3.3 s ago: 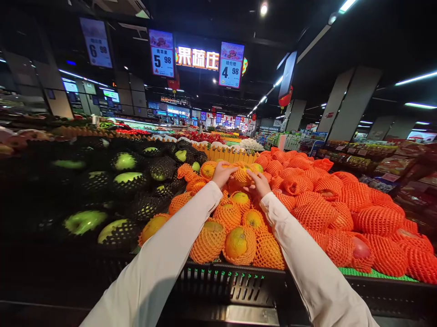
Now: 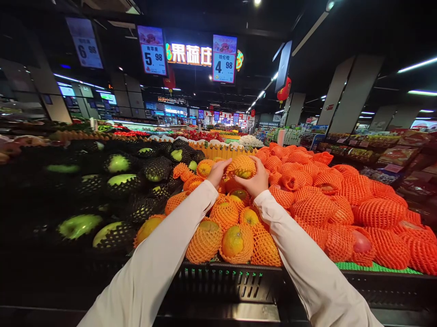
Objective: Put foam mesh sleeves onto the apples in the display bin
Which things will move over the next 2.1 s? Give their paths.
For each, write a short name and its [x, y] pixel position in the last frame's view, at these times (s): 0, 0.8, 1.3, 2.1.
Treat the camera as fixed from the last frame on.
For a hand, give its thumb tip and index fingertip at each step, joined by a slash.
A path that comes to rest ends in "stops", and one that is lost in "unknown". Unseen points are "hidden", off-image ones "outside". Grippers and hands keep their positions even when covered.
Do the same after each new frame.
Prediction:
left hand: [233, 158]/[231, 163] [233, 156]/[229, 162] [238, 164]/[232, 160] [245, 167]/[240, 169]
right hand: [235, 176]/[247, 158] [235, 171]/[240, 167] [251, 161]/[246, 165] [247, 164]/[243, 164]

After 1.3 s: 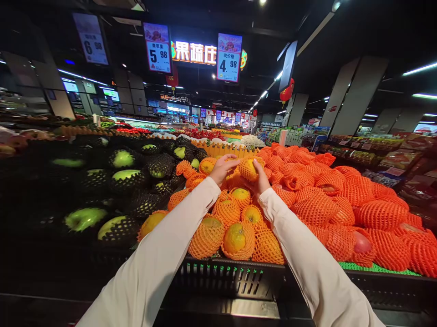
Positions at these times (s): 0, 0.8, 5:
left hand: [241, 162]/[235, 158] [248, 166]/[242, 168] [239, 154]/[244, 160]
right hand: [254, 160]/[249, 164] [250, 162]/[246, 163] [233, 178]/[248, 160]

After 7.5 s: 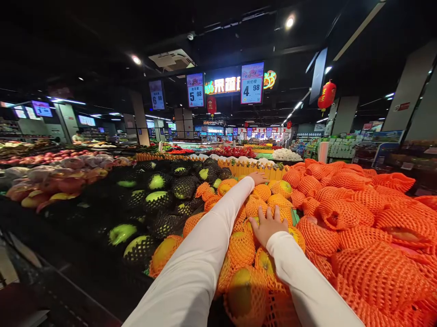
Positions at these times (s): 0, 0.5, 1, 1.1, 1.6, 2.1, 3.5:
yellow-orange fruit: hidden hidden [262, 178] [263, 171] [250, 201] [240, 210] [250, 226]
orange foam mesh sleeve: [204, 191] [204, 191] [204, 191] [204, 191] [204, 191] [200, 193] [245, 201]
left hand: [259, 190]/[271, 184] [266, 189]/[265, 182] [266, 180]/[258, 172] [267, 171]/[260, 163] [253, 212]/[252, 198] [220, 192]/[212, 194] [245, 188]/[243, 189]

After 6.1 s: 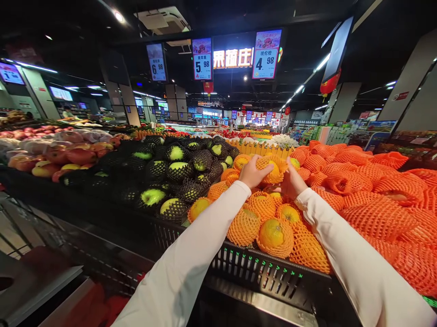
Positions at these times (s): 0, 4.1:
yellow-orange fruit: [272, 171] [276, 159]
orange foam mesh sleeve: [268, 166] [273, 158]
left hand: [273, 166]/[265, 163] [278, 163]/[272, 158]
right hand: [280, 159]/[271, 171] [261, 196]/[268, 179]

